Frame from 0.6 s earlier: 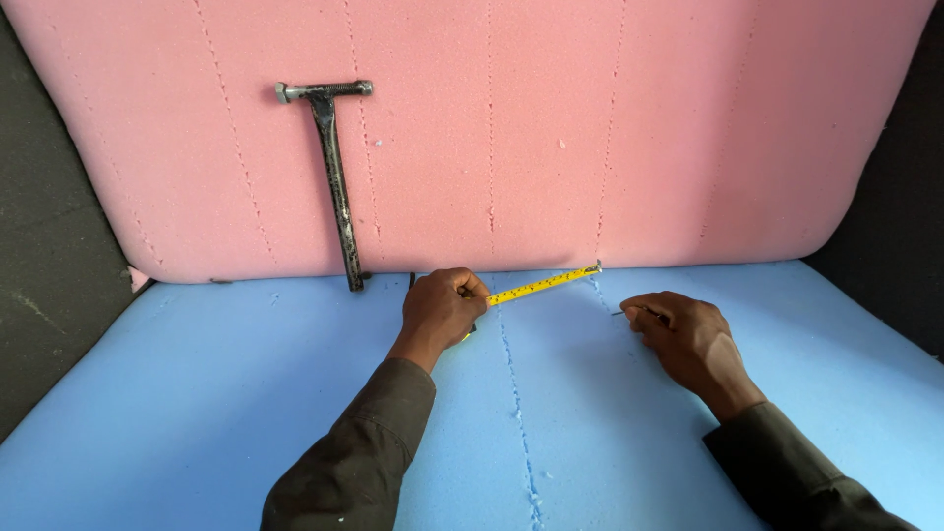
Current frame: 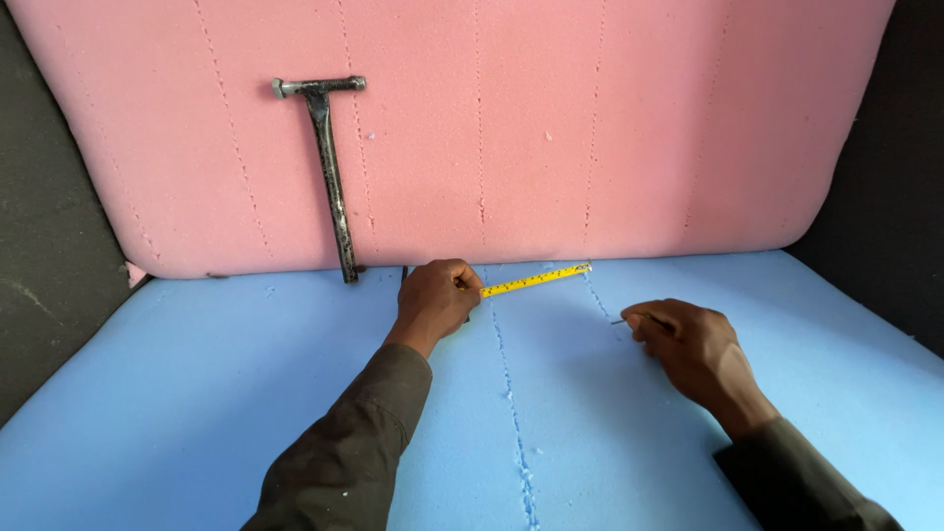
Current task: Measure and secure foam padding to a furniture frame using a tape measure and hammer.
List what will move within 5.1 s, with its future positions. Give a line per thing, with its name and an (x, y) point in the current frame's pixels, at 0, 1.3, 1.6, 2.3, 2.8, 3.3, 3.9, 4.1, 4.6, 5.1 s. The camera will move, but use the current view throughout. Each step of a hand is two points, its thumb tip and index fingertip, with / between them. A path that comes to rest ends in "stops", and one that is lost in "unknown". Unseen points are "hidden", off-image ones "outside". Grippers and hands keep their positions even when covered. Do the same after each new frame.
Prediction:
yellow tape measure: (493, 291) (519, 435) (519, 437) (522, 435) (523, 435) (513, 374) stops
thin metal nail: (619, 322) (694, 394) (688, 401) (674, 422) (673, 414) (692, 391) (648, 352) (640, 348) (637, 348) (648, 360)
left hand: (470, 294)/(480, 296) (489, 433)/(501, 443) (492, 432)/(502, 440) (497, 434)/(504, 443) (497, 433)/(505, 439) (487, 374)/(495, 382) stops
right hand: (641, 323)/(625, 327) (727, 404)/(702, 396) (721, 406)/(695, 399) (699, 429)/(680, 423) (696, 421)/(678, 416) (725, 397)/(698, 394) (663, 353)/(654, 344) (655, 348)/(647, 342) (653, 347)/(643, 342) (671, 356)/(655, 365)

